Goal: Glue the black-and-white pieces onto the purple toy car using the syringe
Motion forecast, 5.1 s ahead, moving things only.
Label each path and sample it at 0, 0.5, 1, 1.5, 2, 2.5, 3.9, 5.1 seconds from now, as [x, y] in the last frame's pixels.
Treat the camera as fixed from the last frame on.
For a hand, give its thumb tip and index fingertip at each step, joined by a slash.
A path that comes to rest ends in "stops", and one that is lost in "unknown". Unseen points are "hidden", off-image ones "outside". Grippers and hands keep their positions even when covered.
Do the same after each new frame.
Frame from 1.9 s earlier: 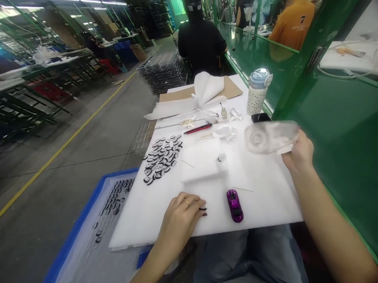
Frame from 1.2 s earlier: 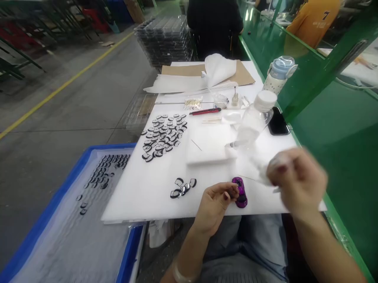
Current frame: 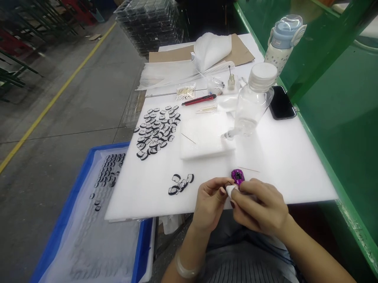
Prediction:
white wiping tissue: [232, 191] [244, 203] [250, 204] [257, 195] [260, 192] [258, 190] [256, 190] [253, 184]
small black-and-white piece: [227, 189] [230, 191] [225, 194] [228, 194] [244, 192] [241, 190] [240, 190] hidden
left hand: [230, 189]/[232, 182] [234, 195]/[236, 183] [221, 193]/[227, 185] [229, 197]/[231, 187] [244, 195]/[248, 185] [236, 189]/[240, 181] [236, 190]/[240, 180] [247, 194]/[244, 178]
right hand: [241, 197]/[234, 197] [234, 190]/[233, 195] [245, 186]/[244, 196] [258, 182]/[251, 183] [253, 188]/[250, 187] [250, 189]/[248, 190] [247, 189]/[247, 193] [253, 190]/[248, 186]

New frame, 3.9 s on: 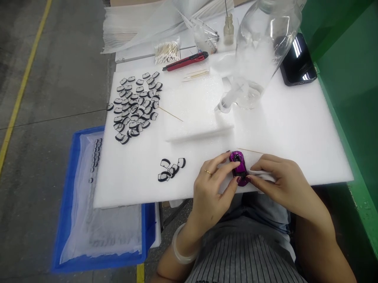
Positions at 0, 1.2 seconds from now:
left hand: [235, 174]/[239, 164] [247, 178]/[245, 160]
right hand: [249, 174]/[248, 177] [255, 174]/[250, 170]

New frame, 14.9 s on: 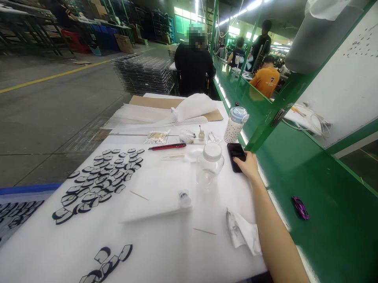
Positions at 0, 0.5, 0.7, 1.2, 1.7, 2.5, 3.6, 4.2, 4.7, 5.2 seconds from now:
purple toy car: [300, 208] [300, 208] [301, 210] [305, 216] [179, 260] [196, 259] [197, 260] [199, 258] stops
glue syringe: [185, 198] [185, 198] [185, 198] [185, 198] [194, 192] hidden [235, 253] [234, 280] outside [223, 200]
right hand: [239, 153]/[242, 152] [260, 157]/[259, 148] [289, 157]/[285, 148] [297, 218]/[302, 208] [184, 209]/[187, 193] unknown

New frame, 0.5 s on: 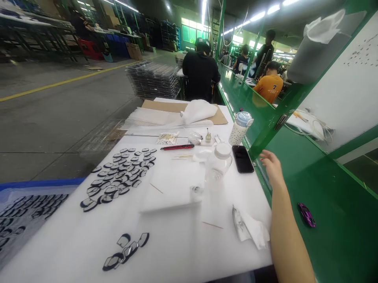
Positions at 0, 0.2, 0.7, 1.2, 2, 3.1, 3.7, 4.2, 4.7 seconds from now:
purple toy car: [307, 215] [306, 215] [305, 215] [190, 249] [205, 248] [206, 249] [207, 249] stops
glue syringe: [196, 192] [196, 192] [196, 192] [204, 187] hidden [242, 240] [241, 260] [243, 262] [231, 192]
right hand: [262, 159]/[261, 151] [289, 159]/[286, 151] [298, 217]/[302, 208] [195, 202]/[197, 188] unknown

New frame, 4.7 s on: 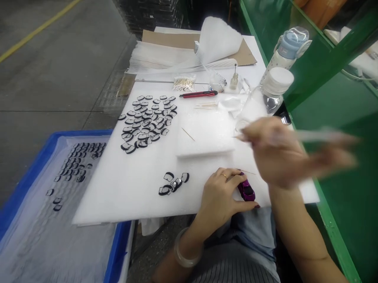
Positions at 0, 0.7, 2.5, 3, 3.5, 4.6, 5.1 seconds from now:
clear plastic bottle with white cap: [266, 100] [266, 100] [262, 103] [343, 102] [311, 119] [273, 109] [273, 109]
white wiping tissue: [274, 167] [274, 171] [292, 84] [303, 129] [290, 138] [244, 187] [233, 191]
purple toy car: [246, 189] [236, 186] [239, 189] [238, 186] stops
glue syringe: [292, 137] [239, 136] stops
small black-and-white piece: hidden hidden hidden [183, 179] [186, 174] [231, 197] [229, 198]
left hand: [257, 205]/[247, 179] [236, 195]/[242, 179] [244, 208]/[246, 187] [185, 177]/[184, 171] [185, 174]/[187, 171] [227, 198]/[231, 189] [230, 199]/[231, 189]
right hand: [261, 122]/[239, 149] [278, 157]/[275, 163] [279, 83]/[284, 73] [329, 93]/[311, 90] [324, 110]/[313, 112] [249, 193]/[244, 193] [245, 201]/[238, 198]

